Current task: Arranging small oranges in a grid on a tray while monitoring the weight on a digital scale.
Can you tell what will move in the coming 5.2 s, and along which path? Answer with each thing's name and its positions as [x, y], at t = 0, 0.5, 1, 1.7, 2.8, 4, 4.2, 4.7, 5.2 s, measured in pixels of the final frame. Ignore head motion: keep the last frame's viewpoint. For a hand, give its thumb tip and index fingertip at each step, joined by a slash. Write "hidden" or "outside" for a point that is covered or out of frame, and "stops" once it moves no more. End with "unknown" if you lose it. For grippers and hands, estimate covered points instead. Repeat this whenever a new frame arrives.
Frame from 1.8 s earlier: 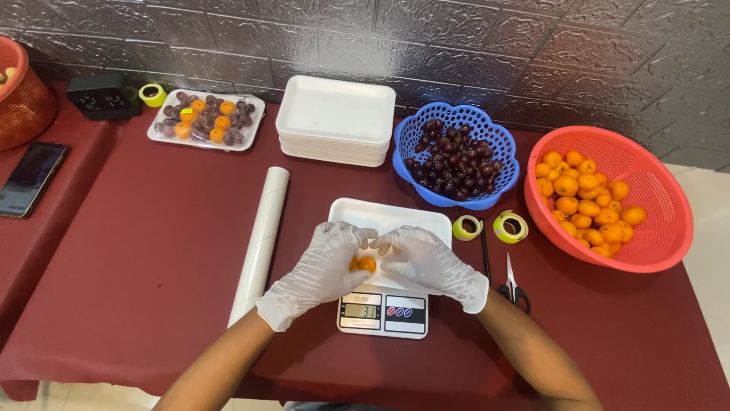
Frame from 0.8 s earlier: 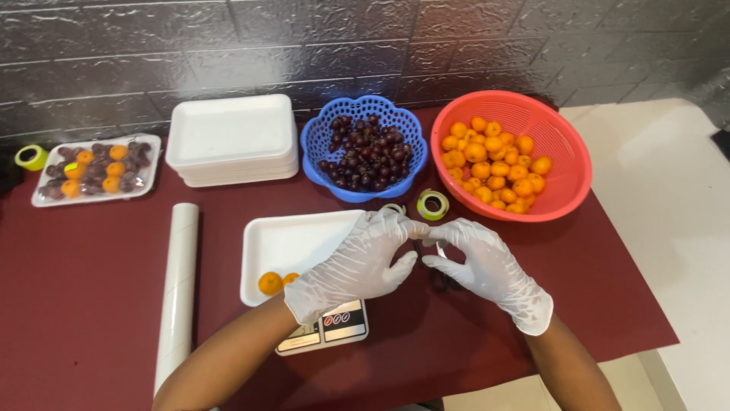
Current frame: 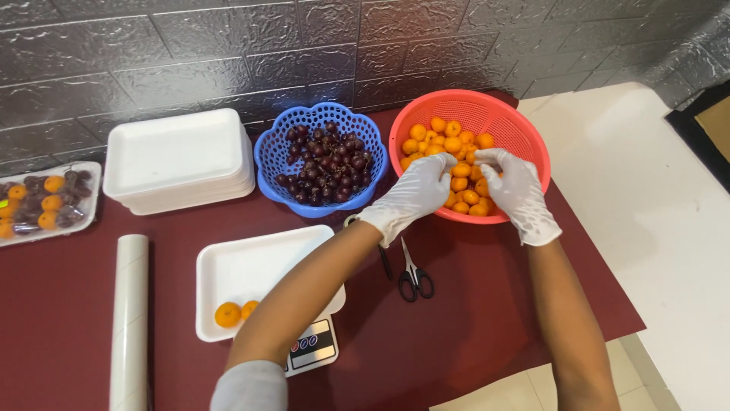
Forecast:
small orange: hidden [464, 168] [463, 169] [466, 166] [371, 198] [277, 295] [275, 301] [270, 308] [273, 307]
left hand: [449, 174]/[456, 163] [457, 167]/[457, 156] [457, 168]/[456, 154] [453, 162]/[459, 155] [370, 207]/[371, 181] [283, 311]/[270, 289] [282, 315]/[269, 292] [282, 319]/[265, 300] [279, 318]/[265, 299]
right hand: [480, 168]/[474, 155] [476, 173]/[471, 159] [475, 175]/[469, 162] [471, 179]/[469, 156] [375, 208]/[373, 183] [291, 299]/[270, 280] [285, 305]/[266, 286] [281, 312]/[260, 292] [284, 311]/[261, 294]

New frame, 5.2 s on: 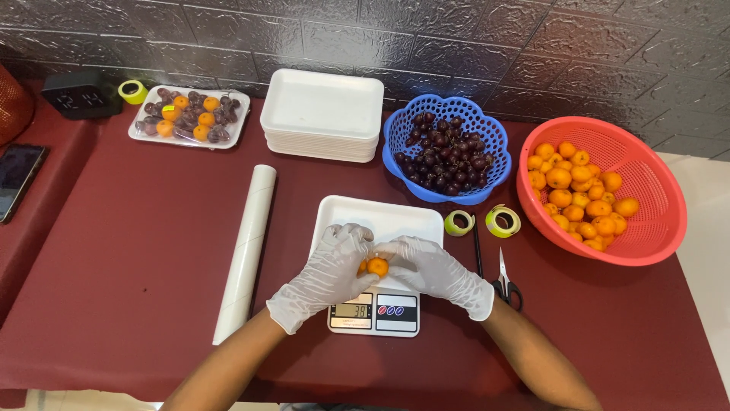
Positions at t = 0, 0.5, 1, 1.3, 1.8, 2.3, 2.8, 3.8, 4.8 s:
left hand: [373, 280]/[368, 258] [374, 282]/[368, 258] [374, 282]/[372, 253] [375, 281]/[372, 252] [387, 263]/[391, 231] [462, 252]/[462, 228] [543, 240]/[538, 228] [584, 227]/[586, 221] [595, 213]/[595, 192]
right hand: [386, 274]/[371, 252] [385, 274]/[372, 252] [390, 272]/[372, 249] [394, 272]/[374, 248] [420, 256]/[412, 230] [493, 254]/[495, 227] [584, 242]/[593, 218] [585, 235]/[584, 210] [614, 206]/[617, 182]

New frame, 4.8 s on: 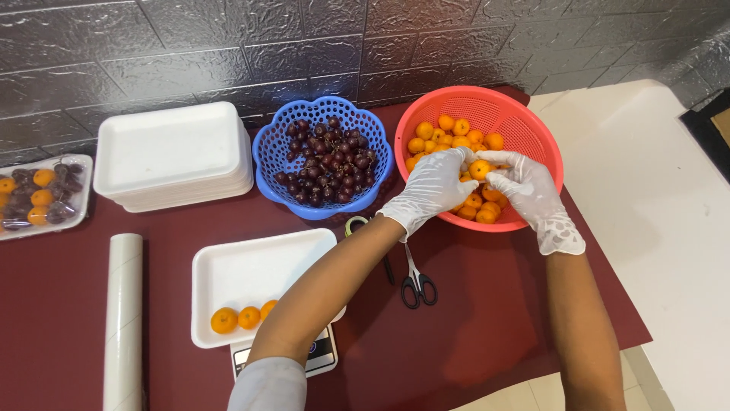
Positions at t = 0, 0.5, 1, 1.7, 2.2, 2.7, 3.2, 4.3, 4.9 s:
small orange: [480, 170] [466, 166] [402, 182] [294, 278] [290, 308] [294, 306] [295, 306] [289, 312] [289, 312]
left hand: [475, 184]/[472, 162] [460, 179]/[458, 159] [398, 194]/[397, 173] [289, 293]/[289, 269] [294, 318]/[280, 300] [299, 315]/[286, 298] [300, 320]/[284, 298] [278, 308]/[265, 297] [261, 304]/[249, 293]
right hand: [488, 174]/[485, 149] [475, 177]/[476, 151] [405, 195]/[407, 164] [298, 289]/[291, 265] [298, 315]/[290, 297] [301, 318]/[294, 298] [301, 319]/[292, 298] [309, 304]/[299, 286] [304, 305]/[295, 290]

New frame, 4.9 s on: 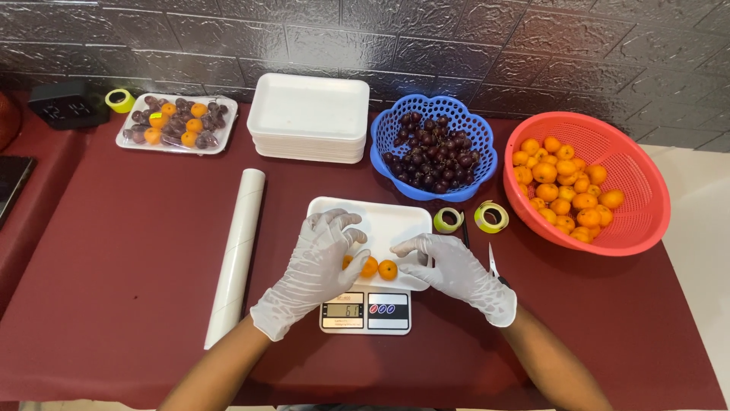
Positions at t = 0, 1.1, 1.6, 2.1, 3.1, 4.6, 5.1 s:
small orange: hidden hidden hidden hidden hidden [565, 194] [562, 174]
left hand: [367, 255]/[360, 243] [379, 255]/[375, 242] [427, 251]/[425, 236] [490, 261]/[488, 247] [533, 187]/[538, 187] [546, 194]/[546, 196] [526, 184]/[539, 165]
right hand: [403, 267]/[396, 253] [411, 264]/[405, 252] [469, 258]/[463, 245] [524, 268]/[519, 255] [556, 199]/[557, 193] [560, 203]/[566, 184] [554, 188]/[574, 159]

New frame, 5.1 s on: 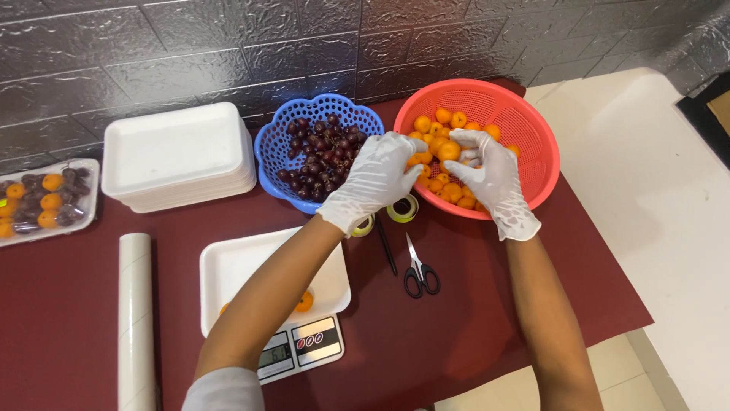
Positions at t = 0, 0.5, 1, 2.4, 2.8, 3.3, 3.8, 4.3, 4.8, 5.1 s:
small orange: [448, 151] [369, 201] [320, 265] [323, 294] stops
left hand: [417, 169]/[423, 148] [356, 221]/[362, 189] [319, 285]/[312, 259] [323, 312]/[314, 286] [324, 316]/[313, 287] [321, 316]/[313, 284] [321, 314]/[314, 284] [318, 310]/[311, 281] [347, 291]/[343, 263] [391, 296]/[389, 266]
right hand: [445, 166]/[455, 132] [372, 219]/[371, 184] [320, 282]/[314, 253] [324, 311]/[315, 281] [323, 315]/[313, 284] [326, 312]/[315, 280] [324, 311]/[313, 276] [336, 301]/[321, 272] [380, 281]/[372, 259] [418, 275]/[412, 255]

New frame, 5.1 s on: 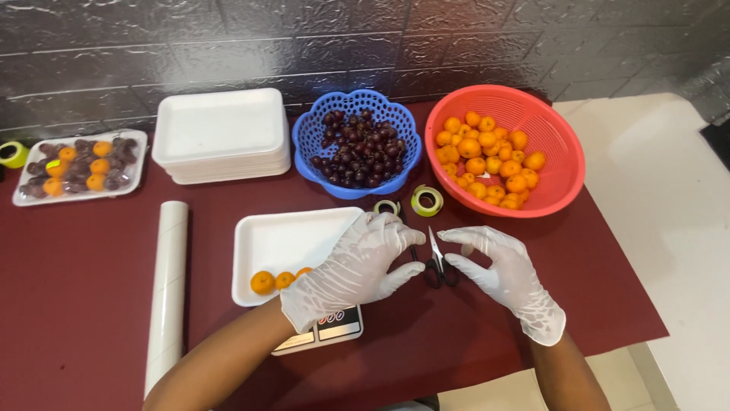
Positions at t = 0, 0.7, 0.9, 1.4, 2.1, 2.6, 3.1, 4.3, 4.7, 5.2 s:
small orange: [487, 139] [487, 139] [487, 139] [485, 140] [494, 130] [464, 118] [364, 147] [255, 228] stops
left hand: [422, 271]/[423, 243] [480, 172]/[492, 162] [474, 155]/[490, 146] [471, 154]/[484, 136] [479, 154]/[491, 125] [446, 130]/[458, 99] [359, 161]/[359, 141] [253, 245]/[246, 224] [252, 248]/[243, 229] [250, 246]/[243, 231]
right hand: [447, 256]/[443, 237] [550, 156]/[548, 142] [534, 140]/[533, 125] [483, 152]/[487, 127] [485, 141]/[490, 119] [456, 135]/[468, 107] [362, 166]/[361, 133] [256, 246]/[243, 220] [263, 248]/[257, 227] [265, 246]/[261, 226]

